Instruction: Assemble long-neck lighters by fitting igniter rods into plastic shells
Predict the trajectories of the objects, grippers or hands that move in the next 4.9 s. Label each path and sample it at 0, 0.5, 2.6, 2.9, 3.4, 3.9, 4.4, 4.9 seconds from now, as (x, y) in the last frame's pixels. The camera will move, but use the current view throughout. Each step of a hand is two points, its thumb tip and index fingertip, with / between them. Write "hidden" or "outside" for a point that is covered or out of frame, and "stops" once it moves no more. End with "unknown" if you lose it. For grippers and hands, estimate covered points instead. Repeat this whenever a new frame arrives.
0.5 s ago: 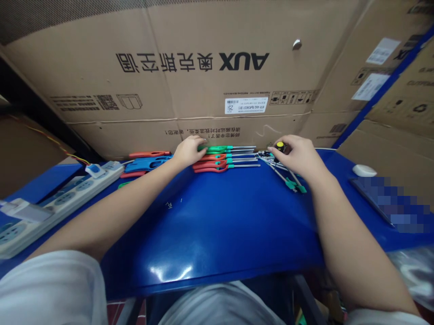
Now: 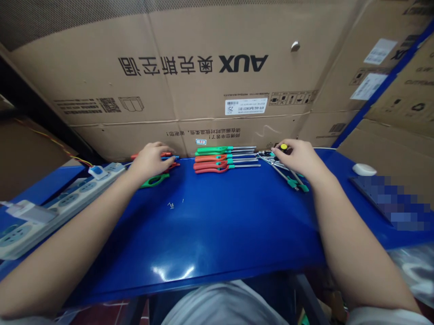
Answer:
black and yellow screwdriver: (285, 149) (282, 183) stops
blue plastic shell half: (146, 166) (148, 166) hidden (162, 158) (224, 199) (219, 198) (225, 196) (232, 213)
blue plastic shell half: (146, 168) (148, 168) hidden (162, 160) (224, 203) (220, 201) (223, 201) (221, 196)
left hand: (172, 157)/(173, 154) (147, 165)/(146, 161) unknown
right hand: (273, 151)/(275, 154) (280, 186)/(274, 181) (269, 176)/(275, 178) (259, 165)/(258, 161) (237, 207)/(235, 206) (240, 206)/(240, 203) (236, 194)/(242, 193) (241, 205)/(251, 205)

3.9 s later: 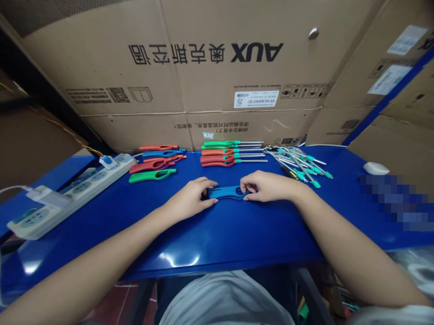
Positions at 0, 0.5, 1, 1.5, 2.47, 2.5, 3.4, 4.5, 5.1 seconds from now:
blue plastic shell half: (227, 191) (231, 189) (235, 204) (232, 206) (221, 203) stops
metal igniter rod with green tip and white wires: hidden hidden hidden hidden hidden hidden (270, 154) (250, 190) (249, 189)
left hand: (216, 200)/(220, 187) (218, 200)/(220, 187) (216, 198)/(220, 188) (229, 220)/(228, 201) (225, 215)/(227, 206) (225, 215)/(227, 206) (210, 212)/(210, 203) (224, 196)/(227, 190) (227, 195)/(229, 193)
right hand: (247, 199)/(246, 197) (243, 188)/(250, 187) (248, 199)/(258, 199) (242, 202)/(261, 200) (298, 164)/(298, 163) (299, 163)/(298, 162) (262, 156)/(257, 152) (248, 195)/(248, 194) (245, 193)/(238, 191)

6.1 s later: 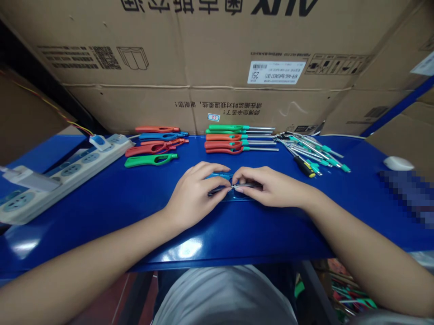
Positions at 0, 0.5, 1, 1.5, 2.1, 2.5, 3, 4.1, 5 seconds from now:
blue plastic shell half: (233, 196) (233, 196) (233, 196) (233, 196) (233, 196) (233, 196) (233, 196) (233, 196) (227, 202)
metal igniter rod with green tip and white wires: (248, 186) (245, 187) (245, 190) (247, 184) (249, 185) (253, 180) (262, 177) (263, 190) (258, 194)
right hand: (238, 191)/(234, 189) (236, 191)/(231, 188) (238, 193)/(233, 193) (243, 188)/(238, 187) (243, 188)/(239, 188) (247, 184)/(242, 183) (259, 180)/(258, 180) (261, 193)/(262, 193) (257, 195)/(258, 199)

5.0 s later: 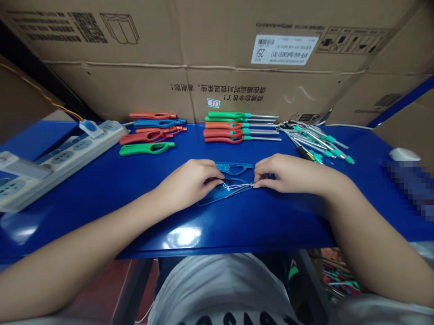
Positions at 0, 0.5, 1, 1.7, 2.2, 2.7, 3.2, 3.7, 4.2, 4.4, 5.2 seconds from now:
metal igniter rod with green tip and white wires: (258, 184) (255, 182) (255, 183) (251, 185) stops
left hand: (221, 181)/(226, 180) (220, 185)/(225, 186) (216, 184)/(222, 186) (217, 185)/(223, 189) (217, 184)/(223, 187) (217, 183)/(222, 186) (217, 184)/(221, 186) (217, 182)/(222, 185) (218, 182)/(221, 185) (217, 183)/(222, 185) (216, 186)/(219, 191)
right hand: (257, 186)/(257, 189) (255, 182)/(255, 187) (254, 182)/(257, 189) (243, 191)/(236, 189) (243, 191)/(237, 189) (242, 191)/(239, 190) (241, 192)/(236, 189) (239, 191)/(235, 188) (236, 194)/(238, 189) (237, 189)/(238, 189) (237, 187)/(244, 186)

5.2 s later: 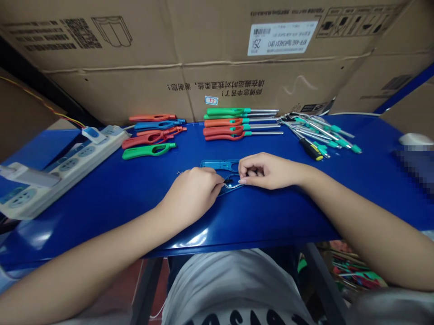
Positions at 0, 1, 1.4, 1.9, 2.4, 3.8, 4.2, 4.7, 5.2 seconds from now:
blue plastic shell half: (227, 188) (230, 185) (230, 186) (231, 179) (234, 179) stops
metal igniter rod with green tip and white wires: (252, 179) (252, 179) (252, 179) (255, 177) (257, 175) stops
left hand: (219, 184)/(223, 189) (232, 206)/(226, 182) (229, 203)/(225, 185) (225, 184)/(231, 173) (230, 186)/(234, 176) (225, 188)/(235, 185) (225, 188)/(233, 185) (225, 188)/(234, 186) (225, 187)/(229, 178)
right hand: (240, 184)/(247, 183) (239, 186)/(246, 184) (239, 186)/(246, 185) (245, 184)/(255, 183) (241, 174)/(249, 178) (253, 178)/(251, 179) (261, 186)/(250, 178) (258, 176)/(255, 176) (251, 176)/(245, 177)

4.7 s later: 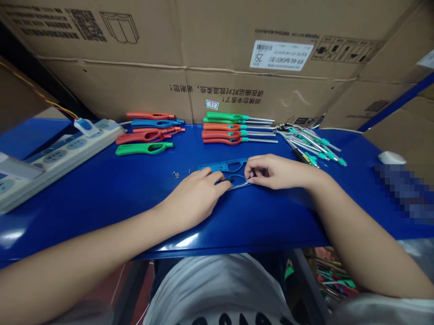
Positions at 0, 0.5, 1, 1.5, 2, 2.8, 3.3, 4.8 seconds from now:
left hand: (220, 191)/(228, 190) (219, 190)/(224, 182) (222, 191)/(227, 185) (223, 192)/(224, 184) (224, 192)/(224, 183) (224, 192)/(226, 185) (225, 191)/(230, 181) (223, 189)/(228, 180)
right hand: (252, 182)/(249, 182) (246, 181)/(240, 182) (233, 179)/(239, 182) (231, 180)/(244, 185) (228, 180)/(241, 184) (230, 180)/(244, 185) (246, 156)/(248, 161) (269, 167)/(269, 163)

